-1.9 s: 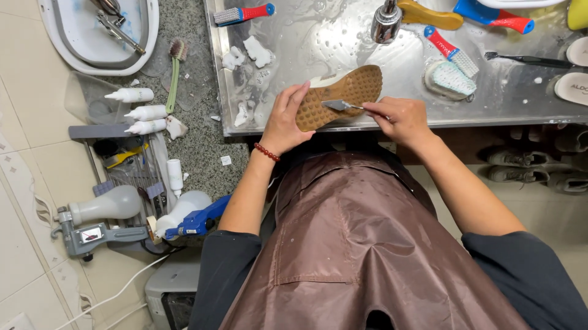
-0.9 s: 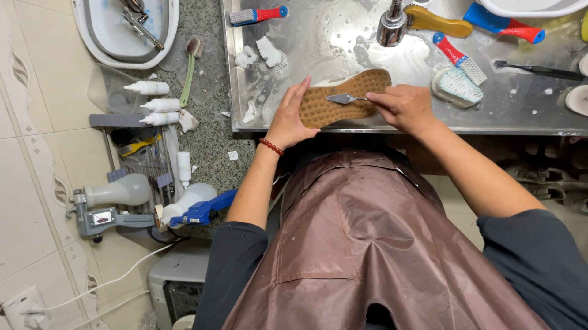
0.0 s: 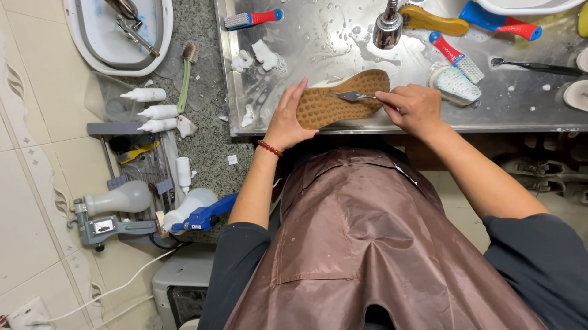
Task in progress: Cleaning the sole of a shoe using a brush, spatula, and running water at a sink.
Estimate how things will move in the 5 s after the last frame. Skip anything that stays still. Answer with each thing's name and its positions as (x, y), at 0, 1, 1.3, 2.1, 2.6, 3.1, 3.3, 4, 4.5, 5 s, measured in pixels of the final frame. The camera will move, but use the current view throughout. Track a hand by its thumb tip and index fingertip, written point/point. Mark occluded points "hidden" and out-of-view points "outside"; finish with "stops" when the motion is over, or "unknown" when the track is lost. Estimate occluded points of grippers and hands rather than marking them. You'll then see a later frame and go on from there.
white sneaker with brown studded sole: (344, 100) (342, 101) (342, 101) (342, 101) (342, 100) (344, 100) (351, 98) (361, 93) stops
metal palette-knife spatula: (371, 97) (369, 95) (367, 95) (362, 96) (363, 89) (364, 107) (364, 117) (371, 124) stops
left hand: (316, 133)/(306, 78) (315, 133)/(306, 79) (316, 131)/(305, 75) (316, 130)/(304, 74) (316, 130)/(304, 75) (322, 132)/(305, 76) (337, 134)/(313, 85) (354, 130)/(335, 95) stops
right hand: (384, 102)/(378, 97) (382, 97)/(376, 94) (378, 99)/(371, 95) (373, 102)/(368, 95) (372, 96)/(368, 90) (367, 111)/(369, 108) (368, 121)/(370, 121) (376, 127)/(377, 129) (373, 127)/(375, 129) (375, 121)/(375, 124)

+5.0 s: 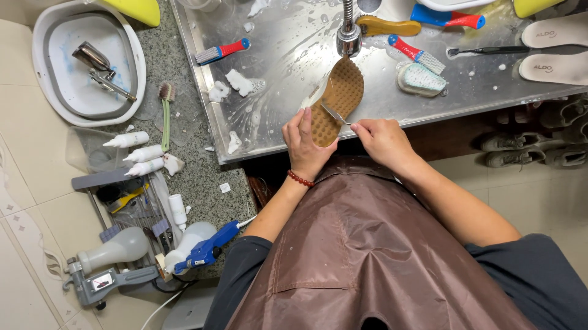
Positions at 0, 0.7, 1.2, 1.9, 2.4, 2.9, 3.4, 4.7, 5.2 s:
metal palette-knife spatula: (349, 124) (350, 123) (352, 117) (353, 115) (353, 113) (350, 109) stops
left hand: (335, 138)/(308, 107) (334, 137)/(303, 106) (330, 139)/(300, 105) (330, 142)/(298, 104) (328, 141)/(298, 106) (327, 140)/(300, 106) (329, 142)/(295, 105) (324, 143)/(290, 101) (323, 144)/(291, 100)
right hand: (353, 125)/(355, 127) (354, 123)/(355, 125) (355, 119)/(358, 123) (355, 116)/(359, 119) (355, 115)/(362, 118) (352, 110)/(358, 112) stops

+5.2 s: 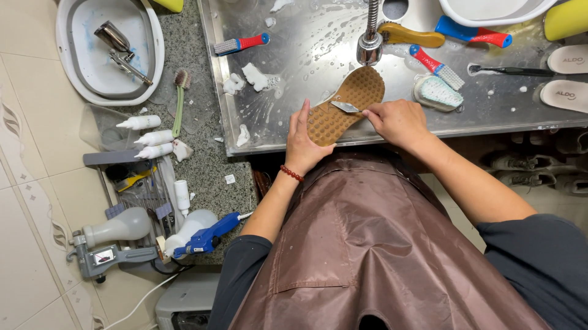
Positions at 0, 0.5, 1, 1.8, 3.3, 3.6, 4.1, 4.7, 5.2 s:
white sneaker with brown studded sole: (345, 106) (344, 105) (342, 110) (340, 119) stops
metal palette-knife spatula: (363, 112) (365, 113) (360, 113) (360, 116) (356, 119) (352, 116) (350, 120) (355, 120) (350, 104)
left hand: (334, 146)/(306, 100) (332, 144)/(302, 94) (326, 148)/(303, 93) (319, 151)/(304, 95) stops
right hand: (365, 114)/(369, 115) (368, 114)/(371, 115) (365, 112)/(366, 113) (364, 116)/(367, 116) (357, 119)/(362, 121) (355, 116)/(360, 119) (353, 119)/(359, 123) (357, 120)/(359, 120) (355, 111)/(361, 115)

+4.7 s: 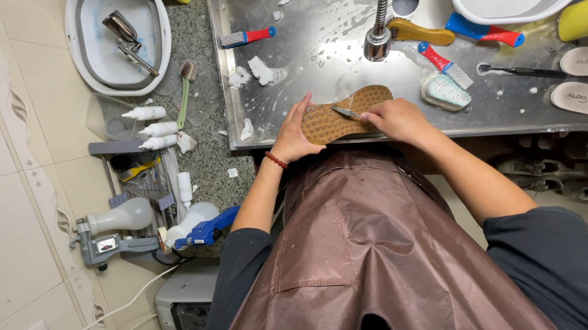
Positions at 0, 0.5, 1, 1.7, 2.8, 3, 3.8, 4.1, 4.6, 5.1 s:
white sneaker with brown studded sole: (346, 116) (343, 116) (345, 116) (345, 119) (346, 118) (347, 118) (346, 119) (347, 117) (347, 116) (353, 105)
metal palette-knife spatula: (362, 118) (357, 102) (360, 118) (360, 104) (371, 119) (366, 120) (372, 118) (366, 117) (364, 125) (364, 133)
left hand: (323, 149)/(310, 92) (322, 148)/(307, 92) (322, 149)/(308, 93) (324, 150)/(309, 95) (323, 150)/(308, 95) (323, 150)/(309, 95) (322, 150)/(309, 95) (323, 149)/(310, 93) (325, 148)/(311, 91) (344, 144)/(332, 113)
right hand: (364, 118)/(365, 118) (362, 108)/(368, 113) (362, 119)/(365, 119) (363, 106)/(371, 113) (370, 123)/(375, 122) (366, 125)/(371, 126) (371, 120)/(376, 121) (365, 120)/(373, 122) (367, 124)/(375, 128) (370, 134)/(373, 141)

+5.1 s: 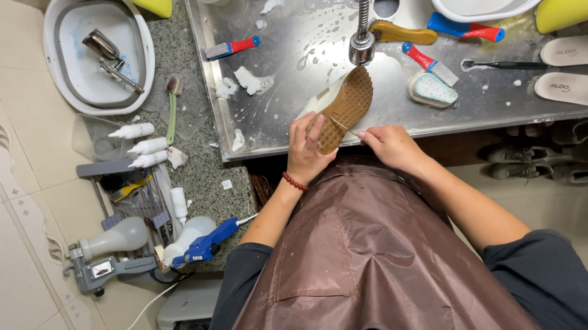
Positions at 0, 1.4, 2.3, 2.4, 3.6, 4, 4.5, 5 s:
white sneaker with brown studded sole: (341, 107) (347, 107) (346, 108) (347, 108) (333, 113) (331, 113) stops
metal palette-knife spatula: (355, 134) (356, 134) (344, 110) (342, 109) (359, 115) (352, 111) (350, 105) (343, 107)
left hand: (335, 146)/(321, 116) (340, 146)/(321, 115) (342, 146)/(329, 116) (344, 146)/(329, 117) (320, 152)/(298, 108) (317, 153)/(295, 106) stops
right hand: (361, 134)/(365, 141) (363, 130)/(366, 138) (345, 116)/(346, 112) (346, 114)/(348, 111) (359, 119)/(364, 119) (351, 116)/(354, 116) (349, 109)/(351, 106) (345, 110)/(345, 106)

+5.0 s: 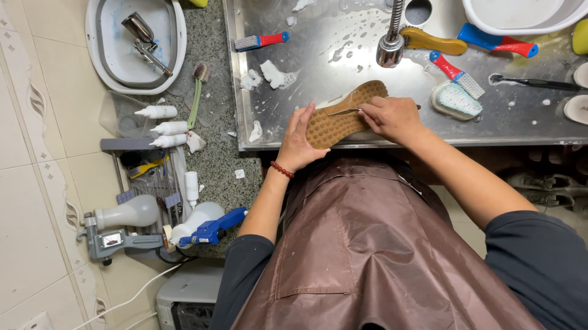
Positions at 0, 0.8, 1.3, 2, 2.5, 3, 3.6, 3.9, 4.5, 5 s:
white sneaker with brown studded sole: (346, 115) (344, 114) (343, 115) (344, 115) (343, 114) (336, 115) (339, 123) (346, 127) (368, 127) (373, 131)
metal palette-knife spatula: (363, 110) (364, 108) (362, 104) (366, 103) (364, 109) (387, 116) (369, 132) (373, 142) (388, 159) (391, 165)
left hand: (328, 153)/(313, 102) (323, 151)/(313, 102) (322, 151)/(313, 104) (322, 151)/(313, 105) (321, 151)/(313, 105) (320, 145)/(295, 94) (324, 151)/(302, 92) (336, 159)/(315, 104) (370, 169)/(358, 135) (376, 173)/(368, 144)
right hand: (364, 113)/(365, 109) (362, 110)/(364, 106) (360, 106)/(366, 104) (371, 109)/(365, 100) (373, 111)/(360, 104) (396, 126)/(389, 115) (378, 140)/(376, 132) (386, 154)/(381, 141) (401, 182)/(401, 167) (403, 187)/(402, 173)

